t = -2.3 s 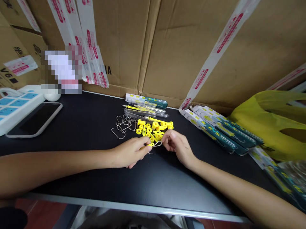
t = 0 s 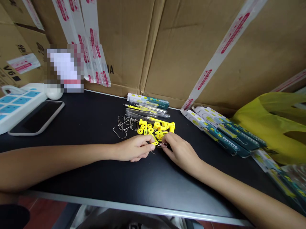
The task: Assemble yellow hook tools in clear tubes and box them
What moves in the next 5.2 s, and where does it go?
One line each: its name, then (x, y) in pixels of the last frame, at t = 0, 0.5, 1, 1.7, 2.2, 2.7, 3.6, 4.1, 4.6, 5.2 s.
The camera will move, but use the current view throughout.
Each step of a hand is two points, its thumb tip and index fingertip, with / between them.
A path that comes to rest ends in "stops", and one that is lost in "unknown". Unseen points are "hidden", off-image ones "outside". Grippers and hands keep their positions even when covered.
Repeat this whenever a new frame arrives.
yellow rod with spring and collar: (154, 144) (155, 147) (151, 152) (151, 151) (152, 151) (151, 151) (153, 153) (153, 152) (152, 163) (153, 149)
metal wire hook: (161, 146) (158, 151) (156, 157) (158, 153) (159, 153) (158, 153) (157, 157) (158, 156) (161, 149) (158, 154)
left hand: (156, 146)/(151, 149) (157, 150)/(151, 153) (155, 155)/(150, 159) (154, 154)/(149, 158) (154, 154)/(149, 158) (154, 153)/(150, 157) (157, 154)/(150, 163) (158, 154)/(149, 163) (158, 164)/(155, 173) (159, 153)/(154, 159)
right hand: (164, 145)/(164, 146) (161, 148)/(164, 156) (158, 151)/(164, 158) (169, 140)/(171, 143) (172, 137)/(171, 137) (164, 146)/(167, 154) (158, 151)/(163, 159) (157, 151)/(161, 159) (163, 139)/(168, 149) (159, 147)/(162, 155)

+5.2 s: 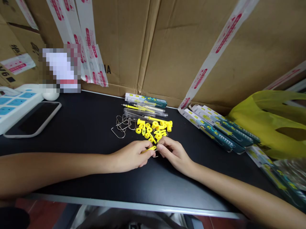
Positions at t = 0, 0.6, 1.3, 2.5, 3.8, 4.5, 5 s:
yellow rod with spring and collar: (152, 148) (150, 150) (152, 148) (153, 150) (145, 156) (154, 132) (153, 133)
left hand: (158, 152)/(153, 158) (155, 153)/(152, 160) (154, 151)/(149, 157) (156, 153)/(155, 160) (153, 133)/(159, 136) (148, 132)/(148, 128) (149, 128)/(152, 126)
right hand: (158, 146)/(161, 154) (156, 153)/(161, 157) (156, 148)/(161, 155) (155, 151)/(162, 159) (161, 153)/(162, 155) (161, 145)/(164, 150) (158, 148)/(161, 147)

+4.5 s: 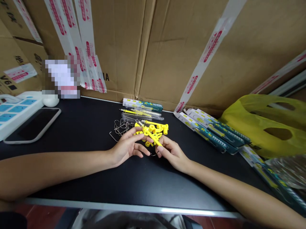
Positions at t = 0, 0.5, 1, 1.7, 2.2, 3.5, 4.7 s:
yellow rod with spring and collar: (150, 135) (149, 136) (142, 138) (144, 147) (145, 145) (143, 149) (138, 152)
metal wire hook: (154, 153) (156, 158) (150, 156) (143, 174) (143, 171) (146, 169) (130, 172)
flat yellow plastic hanger piece: hidden hidden hidden hidden hidden (164, 128) (156, 136)
left hand: (145, 135)/(145, 131) (145, 131)/(149, 129) (140, 126)/(143, 129) (148, 135)/(153, 135) (148, 135)/(153, 134) (151, 139)/(149, 135) (150, 141)/(151, 140)
right hand: (157, 147)/(161, 152) (155, 150)/(158, 150) (152, 160)/(153, 165) (176, 129)/(168, 138) (171, 125)/(169, 128) (169, 129)/(165, 128) (159, 141)/(155, 131)

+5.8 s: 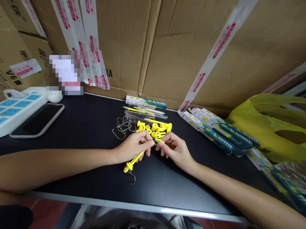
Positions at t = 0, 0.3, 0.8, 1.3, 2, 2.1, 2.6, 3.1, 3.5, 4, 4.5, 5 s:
yellow rod with spring and collar: (138, 157) (138, 157) (137, 158) (137, 158) (136, 157) (136, 157) (137, 158) (137, 160) (137, 160) (128, 166) stops
metal wire hook: (132, 178) (132, 178) (131, 176) (131, 175) (130, 174) (130, 174) (131, 175) (132, 177) (132, 177) (128, 173) (126, 174) (125, 175)
flat yellow plastic hanger piece: (159, 141) (160, 142) (164, 145) (164, 144) (163, 143) (163, 143) (164, 144) (163, 147) (162, 148) (156, 145) (161, 148) (162, 147)
left hand: (156, 142)/(150, 145) (156, 143)/(150, 146) (156, 143)/(149, 147) (155, 143)/(150, 147) (156, 143)/(151, 146) (156, 143)/(152, 146) (155, 142)/(150, 146) (155, 144)/(150, 147) (155, 144)/(150, 148) (155, 142)/(152, 151) (156, 145)/(152, 152) (155, 145)/(149, 153)
right hand: (158, 144)/(162, 145) (158, 144)/(161, 147) (159, 144)/(162, 147) (159, 143)/(161, 145) (159, 143)/(160, 145) (159, 143)/(161, 145) (159, 144)/(162, 146) (158, 147)/(160, 149) (157, 148)/(159, 150) (158, 150)/(156, 152) (158, 151)/(156, 148) (157, 147)/(162, 152)

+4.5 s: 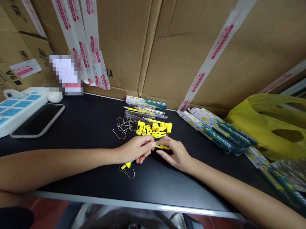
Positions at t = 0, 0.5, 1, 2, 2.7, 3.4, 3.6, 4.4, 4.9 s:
yellow rod with spring and collar: (128, 164) (127, 165) (125, 161) (136, 160) (136, 161) (139, 160) (140, 161) (138, 156) (147, 153)
metal wire hook: (128, 172) (127, 173) (119, 171) (122, 185) (122, 186) (124, 188) (125, 191) (124, 176) (127, 170)
flat yellow plastic hanger piece: (162, 147) (163, 146) (160, 145) (161, 140) (160, 140) (162, 139) (164, 140) (165, 139) (179, 138)
clear plastic tube: hidden hidden hidden (145, 108) (143, 108) (181, 121) (184, 121) (181, 132) (184, 136)
left hand: (157, 144)/(153, 151) (156, 144)/(150, 152) (157, 146)/(149, 156) (159, 146)/(156, 152) (159, 146)/(156, 151) (159, 146)/(157, 151) (161, 149)/(157, 152) (152, 148)/(157, 141) (159, 146)/(159, 129)
right hand: (159, 150)/(156, 147) (158, 146)/(163, 151) (163, 147)/(160, 145) (157, 112)/(155, 111) (156, 113)/(154, 112) (179, 125)/(181, 123) (178, 128)/(181, 126) (173, 136)/(168, 132) (172, 141)/(163, 139)

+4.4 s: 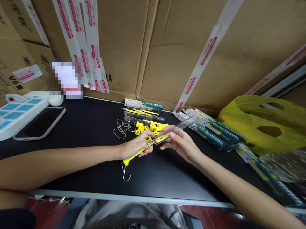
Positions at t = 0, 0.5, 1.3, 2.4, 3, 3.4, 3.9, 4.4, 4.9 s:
yellow rod with spring and collar: (138, 153) (147, 151) (152, 145) (166, 133) (168, 135) (169, 137) stops
metal wire hook: (125, 172) (128, 167) (134, 162) hidden hidden hidden (147, 154) stops
flat yellow plastic hanger piece: (163, 137) (175, 135) (181, 131) (197, 119) (199, 119) (206, 120) (204, 123) (207, 122) (208, 123)
clear plastic tube: (176, 130) (179, 133) (186, 129) (202, 115) (192, 121) (184, 131) stops
left hand: (151, 146)/(155, 139) (157, 144)/(157, 129) (156, 141)/(158, 134) (157, 141)/(151, 142) (159, 141)/(155, 148) (160, 143)/(156, 150) stops
right hand: (169, 134)/(165, 131) (169, 138)/(160, 137) (172, 135)/(170, 131) (186, 122)/(185, 119) (180, 130)/(179, 125) (171, 140)/(169, 132) (170, 141)/(168, 134) stops

